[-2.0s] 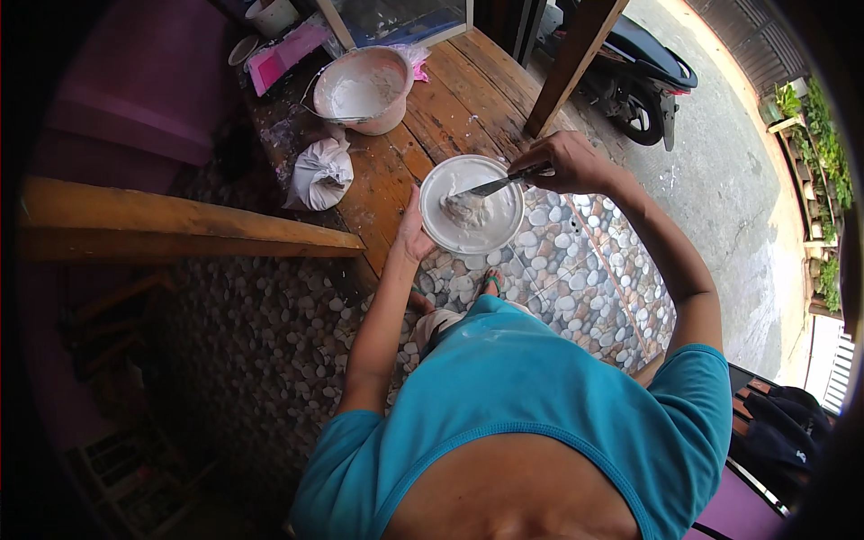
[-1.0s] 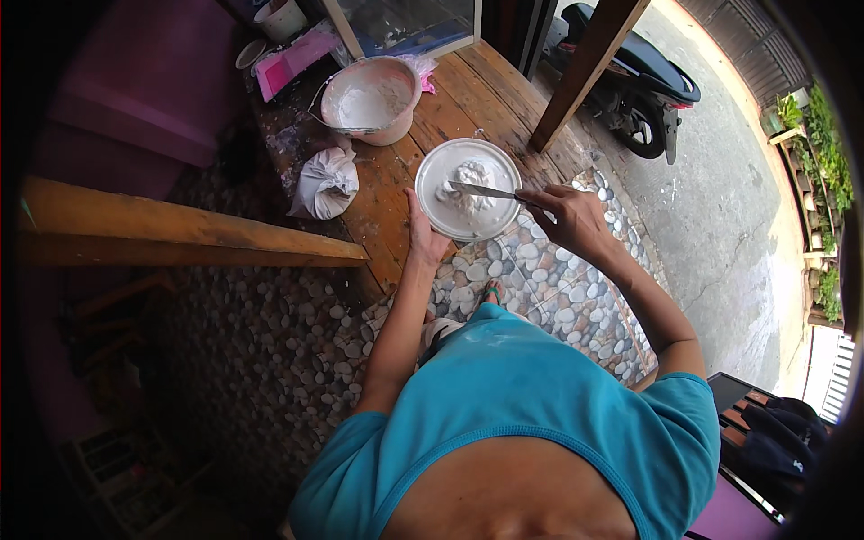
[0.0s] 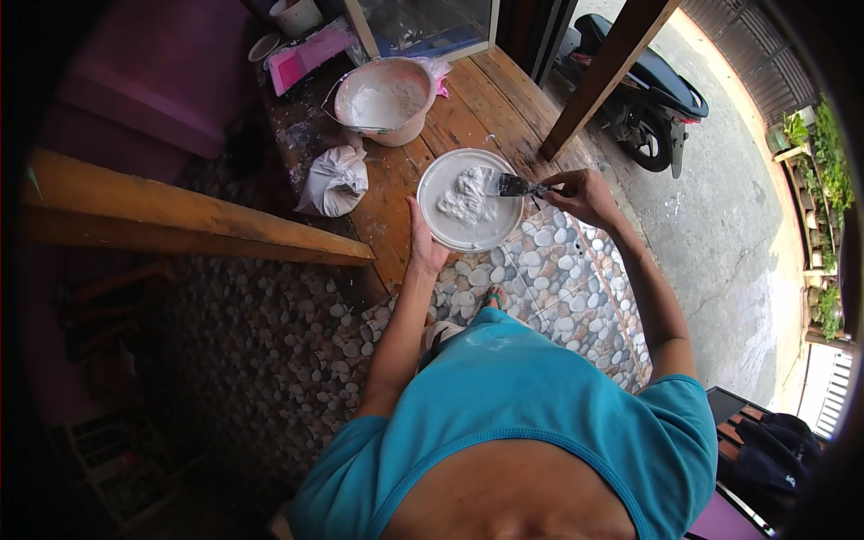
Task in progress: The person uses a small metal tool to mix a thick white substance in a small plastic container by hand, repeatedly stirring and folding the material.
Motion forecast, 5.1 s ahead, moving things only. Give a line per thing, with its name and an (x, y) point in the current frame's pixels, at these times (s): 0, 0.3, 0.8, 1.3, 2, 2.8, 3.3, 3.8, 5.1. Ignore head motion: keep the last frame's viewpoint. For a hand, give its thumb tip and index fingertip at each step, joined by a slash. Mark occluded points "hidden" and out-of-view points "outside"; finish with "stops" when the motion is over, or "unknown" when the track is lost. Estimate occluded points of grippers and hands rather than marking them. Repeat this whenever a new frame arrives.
round white plastic lid with paste: (474, 197) (475, 197) (476, 198) (470, 201) (445, 193) (407, 209) (409, 208) hidden (463, 289)
metal putty knife with dark handle: (521, 188) (505, 202) (504, 196) (520, 203) (493, 182) (393, 113) (385, 119) (399, 88) (514, 305)
right hand: (551, 196)/(546, 185) (532, 207)/(527, 192) (528, 203)/(528, 192) (546, 214)/(545, 204) (525, 195)/(514, 179) (404, 110)/(405, 101) (395, 118)/(392, 109) (424, 87)/(422, 80) (532, 318)/(536, 302)

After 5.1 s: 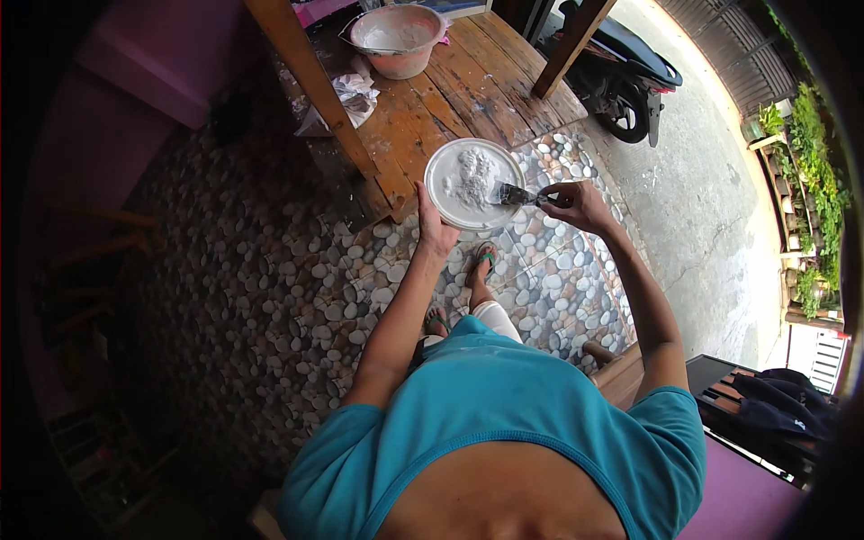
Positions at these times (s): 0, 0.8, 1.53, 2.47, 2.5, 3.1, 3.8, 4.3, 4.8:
round white plastic lid with paste: (474, 184) (507, 218) (512, 265) (503, 254) (503, 256) (490, 216) (508, 231) (505, 249) (495, 257)
metal putty knife with dark handle: (527, 197) (549, 244) (554, 248) (572, 231) (572, 232) (545, 257) (529, 253) (529, 265) (525, 274)
left hand: (418, 176)/(450, 164) (447, 203)/(486, 191) (469, 222)/(501, 227) (459, 208)/(494, 214) (459, 209)/(494, 216) (438, 207)/(471, 192) (451, 218)/(484, 207) (452, 227)/(487, 220) (449, 230)/(483, 226)
right hand: (546, 206)/(547, 195) (577, 262)/(570, 247) (575, 260)/(572, 242) (609, 236)/(598, 218) (608, 238)/(598, 221) (561, 272)/(559, 258) (553, 263)/(547, 273) (547, 267)/(551, 289) (543, 279)/(548, 301)

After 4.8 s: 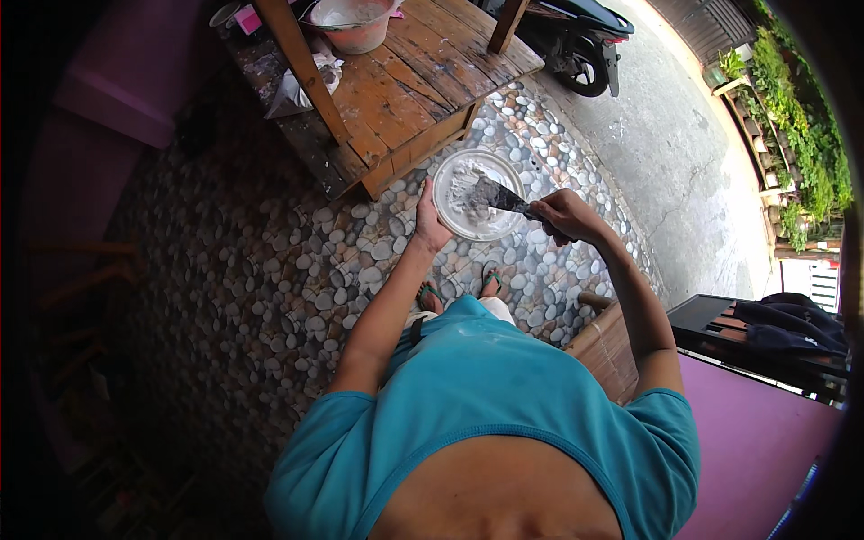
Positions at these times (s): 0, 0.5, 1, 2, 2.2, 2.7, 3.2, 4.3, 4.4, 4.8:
round white plastic lid with paste: (478, 194) (483, 209) (480, 209) (480, 216) (482, 216) (465, 206) (465, 223) (476, 194) (470, 191) (440, 188)
metal putty knife with dark handle: (510, 201) (496, 202) (500, 207) (501, 219) (506, 193) (527, 197) (505, 192) (487, 190) (507, 179) (509, 189)
left hand: (428, 174)/(461, 167) (438, 183)/(470, 181) (434, 185)/(466, 181) (432, 189)/(464, 188) (435, 189)/(466, 188) (415, 179)/(447, 178) (424, 175)/(456, 186) (428, 160)/(461, 162) (419, 160)/(453, 160) (383, 169)/(418, 161)
right hand: (529, 202)/(538, 226) (517, 198)/(530, 220) (512, 200)/(527, 220) (526, 213)/(538, 222) (527, 196)/(529, 193) (560, 205)/(554, 193) (534, 193)/(522, 178) (534, 193)/(525, 187) (556, 181)/(544, 173) (540, 190)/(532, 179)

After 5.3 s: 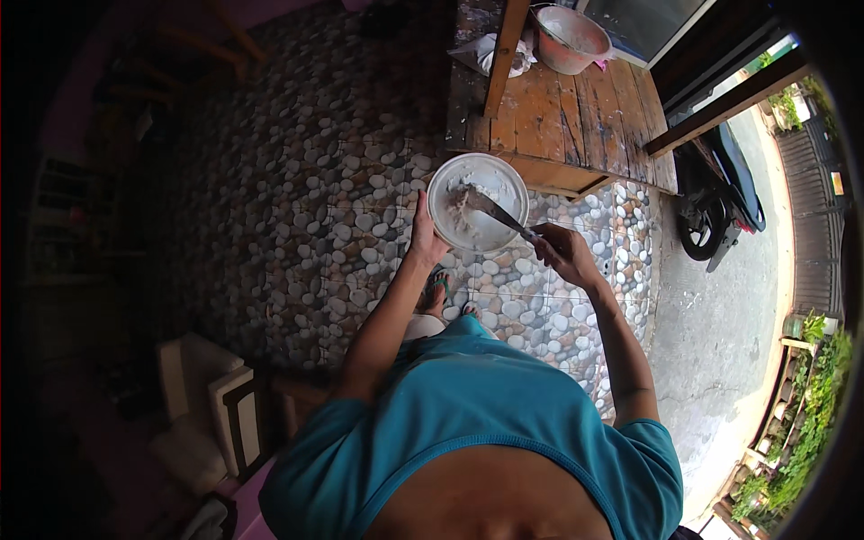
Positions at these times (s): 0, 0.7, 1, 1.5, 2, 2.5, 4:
round white plastic lid with paste: (477, 201) (295, 253) (221, 247) (175, 234) (149, 216) (131, 214) hidden
metal putty knife with dark handle: (504, 217) (289, 236) (219, 246) (169, 223) (146, 202) (125, 200) (102, 205)
left hand: (423, 187)/(458, 180) (259, 284)/(278, 251) (202, 283)/(212, 251) (162, 267)/(169, 243) (139, 246)/(146, 227) (123, 241)/(128, 225) unknown
right hand: (536, 240)/(532, 233) (326, 244)/(308, 236) (244, 239)/(224, 239) (182, 214)/(172, 214) (155, 191)/(147, 195) (131, 192)/(126, 195) (109, 193)/(102, 203)

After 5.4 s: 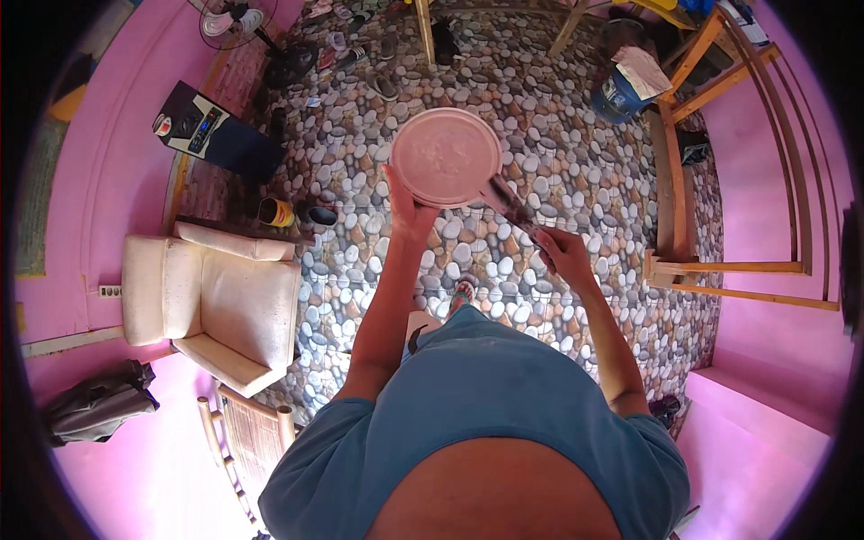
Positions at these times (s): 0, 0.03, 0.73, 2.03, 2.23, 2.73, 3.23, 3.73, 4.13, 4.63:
round white plastic lid with paste: (444, 158) (444, 158) (426, 120) (386, 5) (388, 2) (390, 6) (390, 4) (384, 9) (370, 6) outside
metal putty knife with dark handle: (514, 209) (517, 212) (499, 141) outside outside outside outside outside outside outside
left hand: (383, 163)/(414, 141) (383, 163)/(414, 141) (370, 126)/(398, 110) (344, 2)/outside outside outside (352, 0)/outside (345, 4)/(364, 1) (335, 4)/(353, 2) outside
right hand: (538, 232)/(529, 228) (542, 233)/(533, 230) (519, 169)/(515, 162) outside outside outside outside outside outside outside

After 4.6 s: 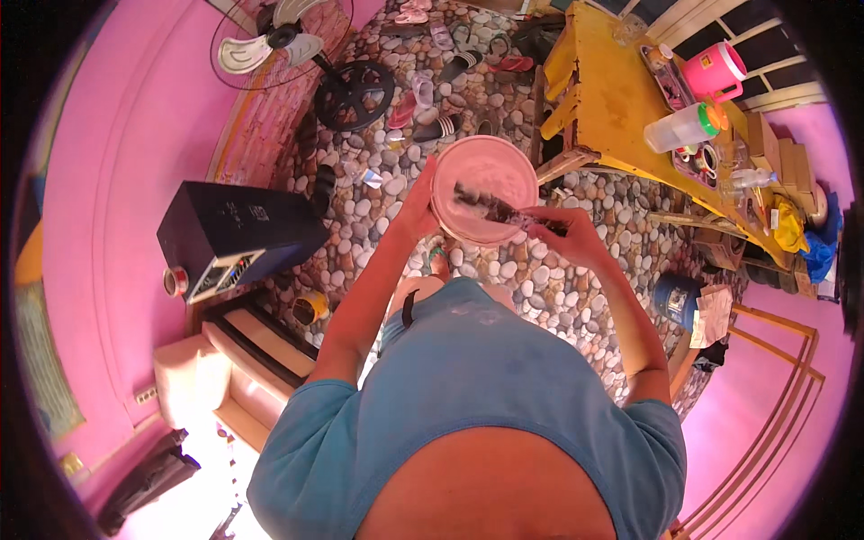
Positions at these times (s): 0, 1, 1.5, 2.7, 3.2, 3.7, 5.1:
round white plastic lid with paste: (483, 189) (500, 58) (483, 11) hidden hidden hidden outside
metal putty knife with dark handle: (504, 213) (550, 63) (512, 12) outside outside outside outside
left hand: (431, 156)/(466, 159) (447, 36)/(478, 44) outside/(463, 0) unknown
right hand: (533, 231)/(526, 217) (563, 67)/(555, 63) (548, 32)/(526, 16) outside outside outside outside

